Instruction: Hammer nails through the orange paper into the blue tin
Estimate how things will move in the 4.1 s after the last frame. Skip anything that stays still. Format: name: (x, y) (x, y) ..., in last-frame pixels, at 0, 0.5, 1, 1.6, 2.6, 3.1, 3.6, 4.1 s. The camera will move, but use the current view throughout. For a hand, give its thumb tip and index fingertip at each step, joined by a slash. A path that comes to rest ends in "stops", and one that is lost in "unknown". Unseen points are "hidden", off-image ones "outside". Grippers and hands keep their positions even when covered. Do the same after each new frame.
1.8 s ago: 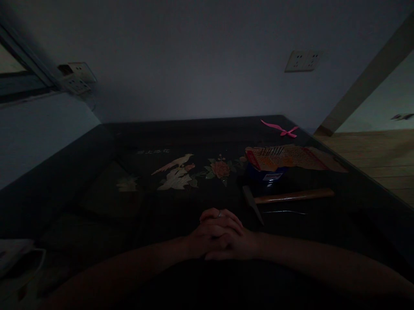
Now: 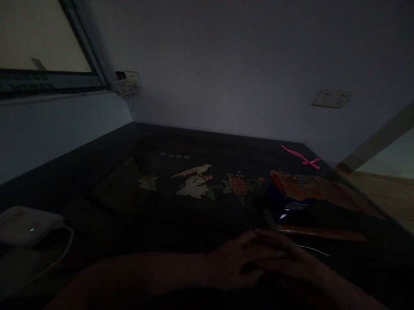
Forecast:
wooden-handled hammer: (307, 232) (304, 233) (260, 212) (212, 189) (202, 173) stops
left hand: (264, 281)/(284, 257) (260, 283)/(275, 289) (260, 290)/(272, 294) (261, 303)/(271, 304) (264, 268)/(278, 273) (293, 207)/(282, 170) (290, 205)/(286, 175) (287, 205)/(284, 176)
right hand: (280, 278)/(257, 266) (350, 238)/(331, 228) unknown

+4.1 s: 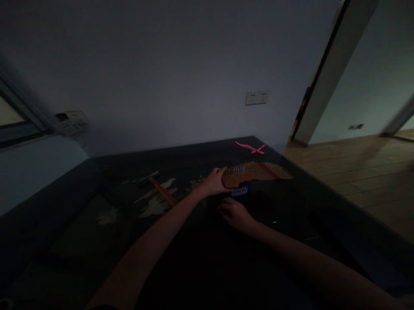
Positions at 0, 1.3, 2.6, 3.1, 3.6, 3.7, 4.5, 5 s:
blue tin: (237, 190) (182, 233) stops
orange cardboard paper: (251, 173) (197, 208) stops
left hand: (232, 193)/(227, 169) (164, 247)/(168, 198) (128, 214)/(126, 219) (111, 243)/(111, 244) (110, 239)/(114, 236) (111, 234)/(114, 232) (173, 204)/(174, 207) (112, 225)/(117, 224)
right hand: (217, 217)/(214, 211) (187, 224)/(182, 199) stops

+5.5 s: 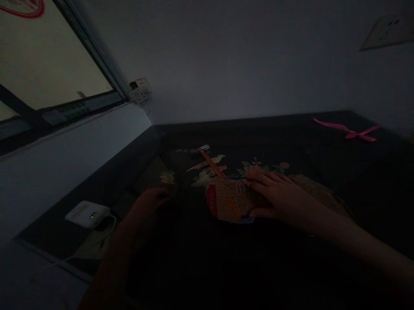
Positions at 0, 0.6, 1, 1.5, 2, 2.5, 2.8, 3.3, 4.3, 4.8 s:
left hand: (168, 198)/(171, 198) (171, 191)/(173, 190) (223, 191)/(228, 188) (241, 186)/(242, 189) (182, 183)/(183, 183) (162, 202)/(169, 200) (160, 202)/(167, 198) (159, 203)/(165, 198) (250, 189)/(251, 188) (229, 169)/(228, 168)

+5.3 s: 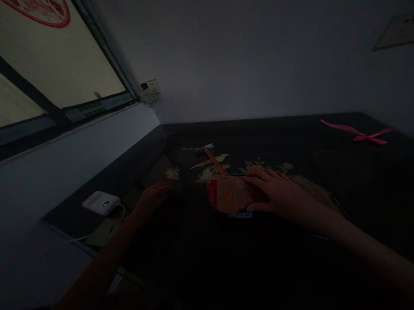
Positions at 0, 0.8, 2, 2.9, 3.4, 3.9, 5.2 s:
blue tin: (239, 214) (239, 214) (239, 214) (237, 212) (180, 176) stops
orange cardboard paper: (263, 195) (263, 195) (263, 195) (257, 191) (185, 155) (184, 153) (188, 159)
left hand: (168, 191)/(173, 190) (173, 198)/(178, 193) (181, 202)/(185, 187) (246, 216)/(247, 168) (186, 172)/(180, 150) (184, 171)/(178, 148) (272, 281)/(261, 275)
right hand: (248, 205)/(244, 178) (248, 204)/(244, 179) (247, 203)/(242, 177) (253, 193)/(249, 174) (246, 197)/(239, 187) (231, 218)/(225, 213) (237, 221)/(238, 224)

